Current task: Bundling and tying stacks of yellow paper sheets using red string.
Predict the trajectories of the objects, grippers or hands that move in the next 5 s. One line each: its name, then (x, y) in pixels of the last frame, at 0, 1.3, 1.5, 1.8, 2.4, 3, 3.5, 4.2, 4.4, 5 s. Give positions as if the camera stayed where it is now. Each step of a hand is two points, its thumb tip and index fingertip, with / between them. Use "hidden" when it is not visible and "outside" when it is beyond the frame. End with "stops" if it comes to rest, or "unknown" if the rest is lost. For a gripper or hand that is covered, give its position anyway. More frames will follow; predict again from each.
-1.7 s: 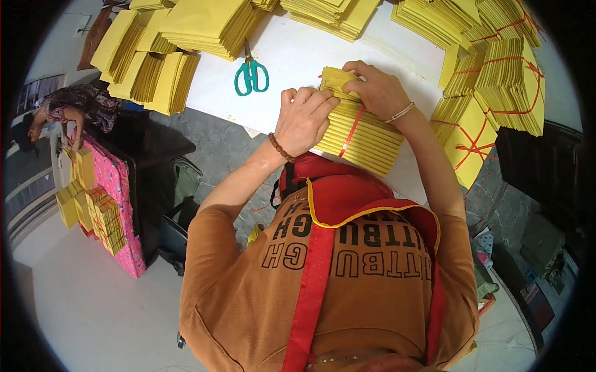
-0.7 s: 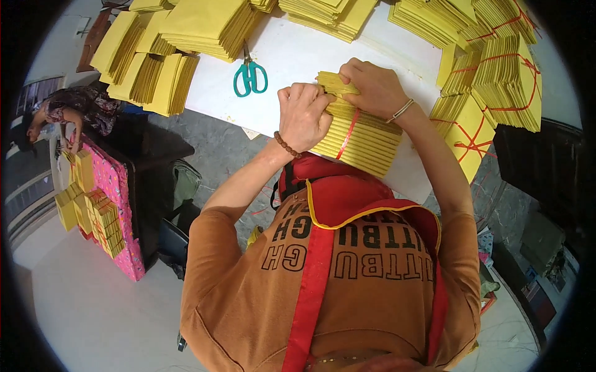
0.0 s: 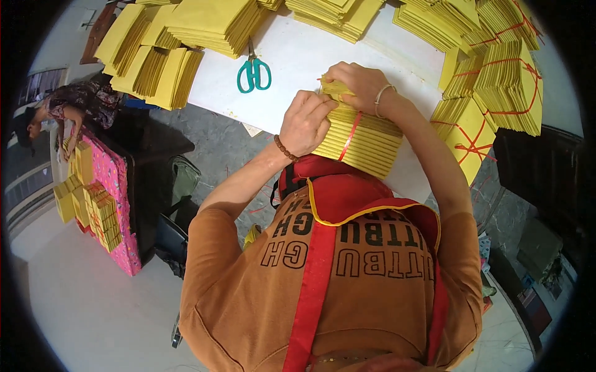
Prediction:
left hand: (322, 116)/(333, 105) (317, 107)/(317, 107) (317, 107)/(318, 109) (318, 119)/(322, 118) (318, 120)/(322, 120) (312, 108)/(320, 101) (308, 113)/(322, 105) stops
right hand: (342, 95)/(332, 81) (339, 98)/(332, 79) (341, 98)/(334, 78) (338, 98)/(336, 76) (330, 100)/(338, 78) (349, 100)/(339, 94) (346, 93)/(339, 94) (336, 91)/(333, 92) (336, 92)/(332, 92) (340, 94)/(331, 92)

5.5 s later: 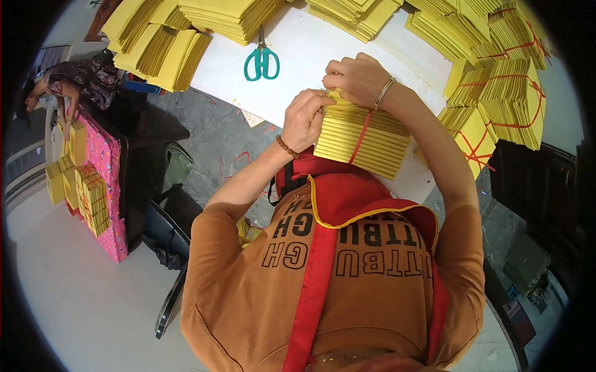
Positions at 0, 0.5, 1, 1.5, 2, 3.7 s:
left hand: (313, 109)/(330, 101) (317, 109)/(330, 103) (319, 109)/(330, 103) (315, 107)/(330, 101) (319, 107)/(331, 101) (347, 97)/(330, 63)
right hand: (344, 87)/(336, 85) (338, 85)/(335, 84) (347, 87)/(339, 87) (349, 92)/(339, 88) (349, 89)/(338, 89) (359, 111)/(359, 83)

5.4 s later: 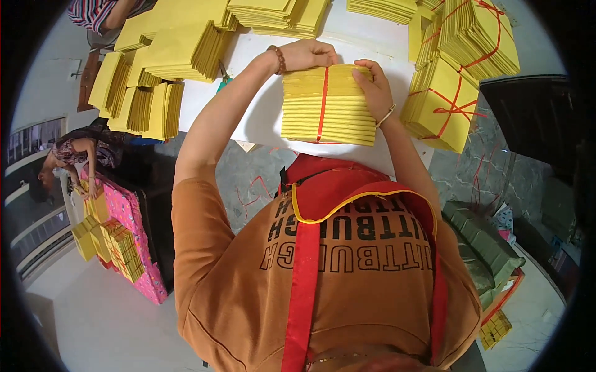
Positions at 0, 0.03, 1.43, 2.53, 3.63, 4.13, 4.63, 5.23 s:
yellow paper bundle tied with red string: (328, 104) (327, 104) (327, 114) (338, 81) (334, 71) (332, 72) (340, 85) (332, 86)
left hand: (332, 61)/(334, 70) (330, 61)/(332, 69) (273, 91)/(276, 72) (319, 52)/(313, 31) (318, 115)/(317, 108) (269, 59)/(283, 52) (308, 68)/(291, 57) (264, 84)/(280, 61)
right hand: (355, 73)/(355, 67) (355, 73)/(355, 67) (371, 91)/(365, 70) (379, 72)/(390, 53) (343, 97)/(350, 76) (395, 67)/(383, 60) (373, 74)/(383, 64) (401, 90)/(383, 67)

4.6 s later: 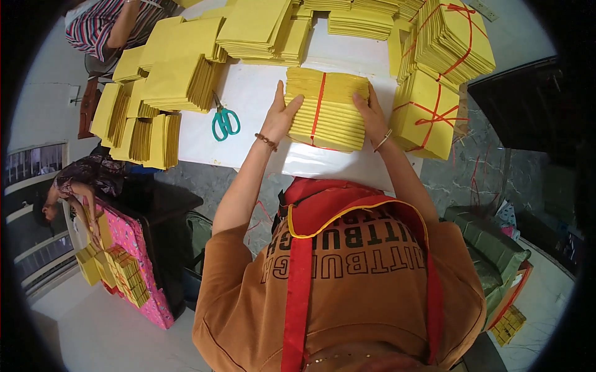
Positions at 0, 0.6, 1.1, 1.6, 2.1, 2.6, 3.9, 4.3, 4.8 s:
yellow paper bundle tied with red string: (326, 108) (317, 111) (319, 116) (324, 126) (319, 123) (312, 103) (416, 108) (456, 100) (438, 89)
left hand: (294, 96)/(279, 85) (254, 115)/(268, 90) (255, 114)/(279, 98) (270, 119)/(282, 100) (270, 113)/(297, 113) (318, 83)/(299, 53) (377, 61)/(390, 54) (442, 54)/(452, 66) (413, 42)/(418, 49)
right hand: (355, 95)/(366, 83) (381, 107)/(364, 87) (372, 99)/(352, 92) (370, 111)/(361, 95) (366, 112)/(357, 102) (366, 111)/(358, 101) (484, 102)/(442, 74) (497, 118)/(468, 93) (482, 118)/(453, 92)

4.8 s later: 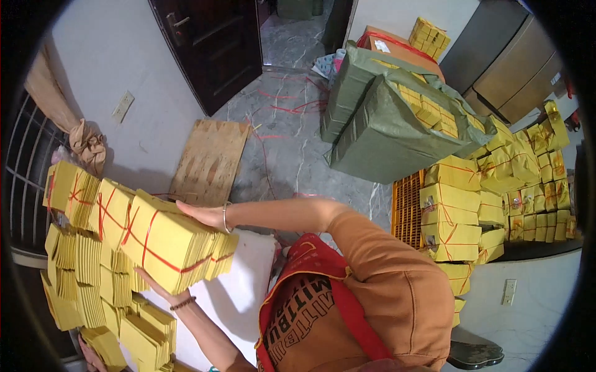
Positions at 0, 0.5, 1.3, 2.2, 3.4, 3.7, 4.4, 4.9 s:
yellow paper bundle tied with red string: (168, 242) (170, 241) (188, 265) (172, 316) (161, 319) (161, 319) (161, 319) (155, 291)
yellow paper bundle tied with red string: (218, 254) (218, 254) (224, 239) (206, 286) (205, 296) (205, 296) (205, 296) (217, 285)
stack of tied yellow paper bundles: (114, 214) (114, 214) (114, 214) (114, 214) (129, 220) (151, 240) (162, 250) (164, 231)
left hand: (135, 269)/(143, 250) (141, 281)/(150, 262) (188, 299)/(192, 284) (195, 341)/(193, 329) (168, 258)/(165, 249) (200, 276)/(196, 269) (231, 331)/(239, 321) (170, 303)/(171, 289)
right hand: (178, 201)/(170, 218) (192, 183)/(193, 190) (204, 224)/(200, 231) (182, 270)/(182, 271) (168, 199)/(165, 208) (197, 211)/(191, 218) (189, 212)/(187, 225) (181, 209)/(181, 223)

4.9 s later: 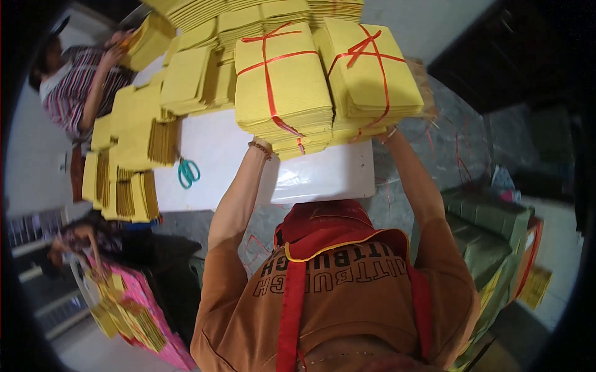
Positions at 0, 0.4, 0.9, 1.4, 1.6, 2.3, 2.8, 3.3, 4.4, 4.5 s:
yellow paper bundle tied with red string: (281, 82) (295, 84) (491, 150) (551, 163) (560, 152) (569, 206) (561, 239) (551, 251) stops
yellow paper bundle tied with red string: (300, 144) (268, 139) (413, 161) (511, 158) (529, 151) (550, 206) (545, 234) (538, 241) (543, 246) (543, 246)
stack of tied yellow paper bundles: (370, 82) (389, 114) (503, 196) (549, 194) (557, 184) (560, 235) (550, 264) (545, 270) stops
left hand: (258, 98)/(272, 94) (263, 93)/(280, 91) (424, 111)/(429, 117) (515, 128)/(511, 133) (531, 122)/(528, 128) (558, 193)/(554, 200) (553, 225)/(548, 232) (544, 236)/(541, 240) (541, 234)/(537, 236) (541, 232)/(537, 234)
right hand: (381, 88)/(359, 89) (409, 124)/(383, 111) (498, 210)/(489, 190) (539, 211)/(534, 195) (549, 203)/(545, 188) (555, 253)/(552, 245) (542, 275)/(542, 271) (538, 268)/(532, 272) (540, 225)/(535, 224) (539, 223)/(534, 222)

